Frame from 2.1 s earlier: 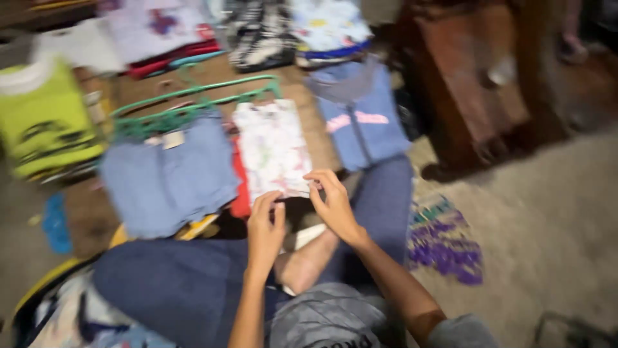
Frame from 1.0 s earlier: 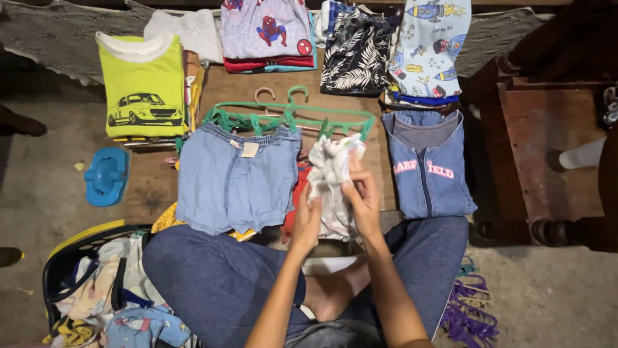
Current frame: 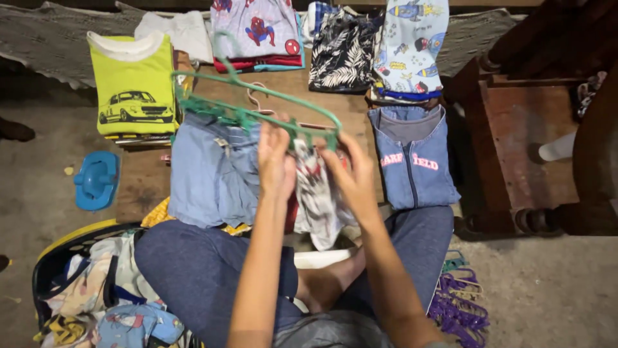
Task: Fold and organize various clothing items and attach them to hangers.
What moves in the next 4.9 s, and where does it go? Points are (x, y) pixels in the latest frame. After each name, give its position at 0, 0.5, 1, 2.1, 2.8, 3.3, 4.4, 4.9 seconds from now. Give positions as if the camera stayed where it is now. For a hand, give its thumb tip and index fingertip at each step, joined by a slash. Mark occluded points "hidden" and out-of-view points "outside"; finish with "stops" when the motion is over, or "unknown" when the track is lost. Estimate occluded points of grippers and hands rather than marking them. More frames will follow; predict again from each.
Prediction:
green clip hanger: (257, 104) (229, 86) (284, 102) (315, 106) (346, 64) (358, 58) (424, 152) (461, 283)
white printed garment: (319, 198) (307, 171) (323, 194) (322, 203) stops
light blue shorts: (217, 172) (213, 171) (230, 178) (247, 181) (287, 159) (294, 151) (290, 134) (290, 134)
left hand: (286, 133)/(276, 114) (265, 91)/(263, 74) (311, 128)/(312, 119) (288, 198)/(285, 187) (206, 85)/(212, 74) (218, 88)/(225, 71) (387, 247)/(387, 249) (453, 340)/(459, 311)
right hand: (324, 155)/(329, 135) (306, 83)/(309, 72) (354, 113)/(349, 101) (307, 114)/(297, 114) (335, 84)/(333, 66) (362, 71)/(359, 56) (410, 181)/(450, 165) (461, 300)/(483, 303)

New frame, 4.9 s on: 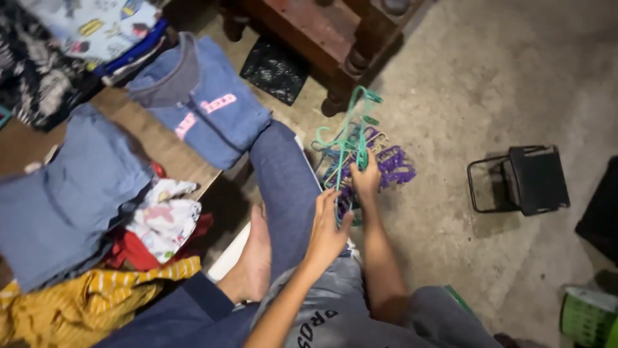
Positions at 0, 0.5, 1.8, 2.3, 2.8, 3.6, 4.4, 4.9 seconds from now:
white printed garment: (164, 217) (164, 217) (164, 217) (164, 217) (164, 217) (164, 217) (3, 296) outside
light blue shorts: (68, 198) (68, 198) (29, 203) outside outside outside stops
left hand: (350, 212)/(336, 189) (240, 211)/(238, 202) (53, 231)/(48, 218) outside outside outside (66, 295)/(64, 275) (126, 290)/(125, 282)
right hand: (353, 163)/(367, 147) (280, 143)/(277, 131) (153, 225)/(137, 193) (119, 291)/(101, 281) outside outside (16, 309)/(9, 284) (89, 244)/(80, 244)

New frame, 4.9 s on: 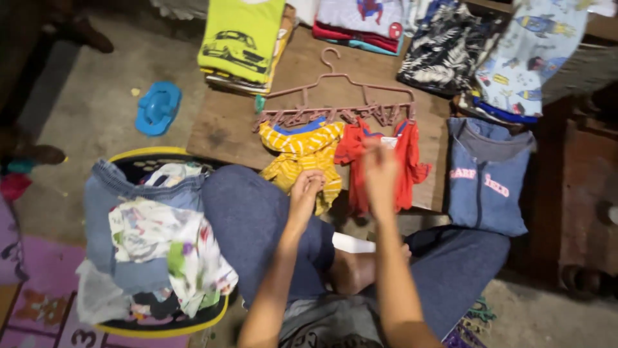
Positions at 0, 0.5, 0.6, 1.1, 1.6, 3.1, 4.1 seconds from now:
pink clip hanger: (335, 104) (329, 106) (328, 105) (359, 119) (353, 128) (452, 112) (396, 141)
red T-shirt: (386, 166) (373, 169) (375, 170) (381, 185) (371, 197) (347, 187) (346, 207)
yellow striped shirt: (301, 159) (301, 159) (301, 159) (301, 159) (301, 159) (325, 164) (328, 179)
left hand: (319, 178)/(321, 174) (364, 179)/(349, 154) (363, 184)/(356, 165) (343, 188)/(351, 177) (340, 194)/(350, 185) (355, 173)/(340, 154) (360, 200)/(355, 188)
right hand: (369, 151)/(366, 144) (400, 109)/(400, 115) (404, 108)/(400, 114) (440, 110)/(433, 110) (365, 135)/(360, 146) (444, 120)/(442, 113) (346, 158)/(398, 151)

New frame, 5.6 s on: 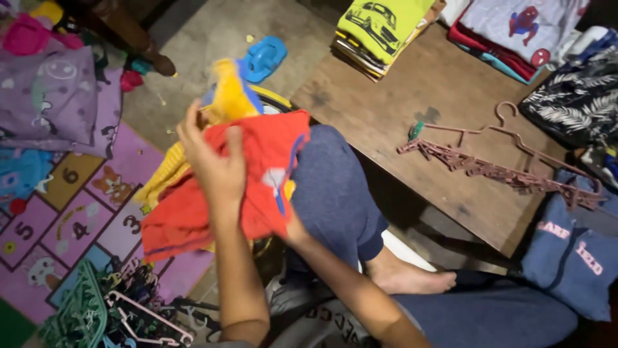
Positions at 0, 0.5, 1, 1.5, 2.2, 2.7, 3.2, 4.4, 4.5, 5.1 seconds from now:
pink clip hanger: (502, 159) (502, 159) (492, 169) (487, 162) outside outside hidden hidden hidden hidden
red T-shirt: (237, 179) (245, 164) (245, 164) (245, 164) (245, 164) (245, 164) (245, 164) (222, 166) (261, 163) (571, 209)
yellow striped shirt: (208, 121) (265, 167) stops
left hand: (237, 125)/(197, 101) (325, 156)/(313, 131) (423, 141)/(421, 120) (413, 165)/(414, 160) outside outside (489, 240)/(500, 231) (279, 173)/(225, 127) (313, 177)/(252, 144) (400, 168)/(398, 158)
right hand: (278, 208)/(275, 192) (365, 182)/(360, 167) (461, 236)/(459, 227) (449, 235)/(442, 226) outside outside (516, 243)/(514, 235) (270, 149)/(261, 137) (297, 142)/(292, 134) outside

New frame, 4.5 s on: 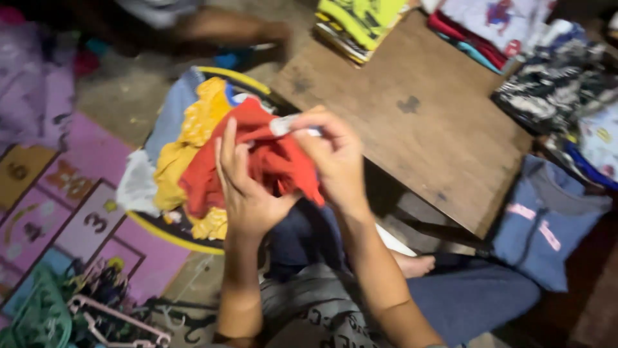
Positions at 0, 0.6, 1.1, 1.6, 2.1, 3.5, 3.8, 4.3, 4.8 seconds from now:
red T-shirt: (253, 159) (555, 206) (444, 171) (453, 173) (444, 178) (425, 207) (397, 202) (443, 243) (418, 190)
left hand: (308, 175)/(245, 143) (393, 164)/(391, 153) (392, 155)/(391, 158) (404, 171)/(406, 175) (366, 147)/(373, 149) (553, 219)/(561, 199) (454, 250)/(462, 230) (395, 232)/(412, 217) (327, 93)/(338, 94)
right hand: (291, 138)/(286, 130) outside (420, 184)/(419, 178) (408, 178)/(413, 176) (455, 186)/(451, 182) (351, 246)/(339, 237) (350, 241)/(343, 228) (332, 220)/(336, 205) (562, 257)/(546, 234)

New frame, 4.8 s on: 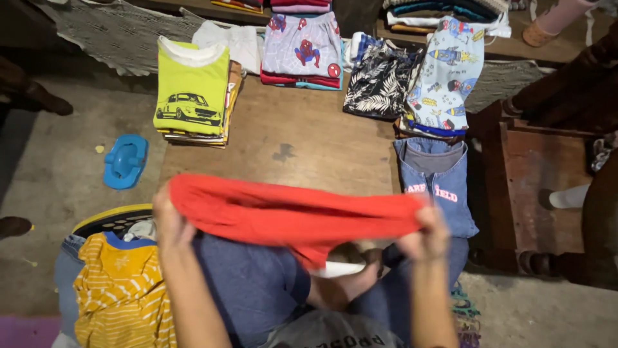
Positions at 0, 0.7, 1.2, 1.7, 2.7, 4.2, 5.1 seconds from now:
red T-shirt: (299, 215) (316, 172) (311, 162) (319, 203) (332, 241) (311, 138) (305, 144)
left hand: (178, 179)/(189, 174) (241, 141)/(218, 113) (313, 238)/(301, 209) (298, 215)/(292, 203) (259, 185)/(257, 186) (188, 132)/(190, 117) (250, 201)/(248, 191)
right hand: (416, 209)/(402, 195) (411, 136)/(419, 120) (359, 211)/(355, 191) (342, 234)/(346, 210) (386, 208)/(386, 203) (423, 76)/(413, 69) (364, 199)/(372, 192)

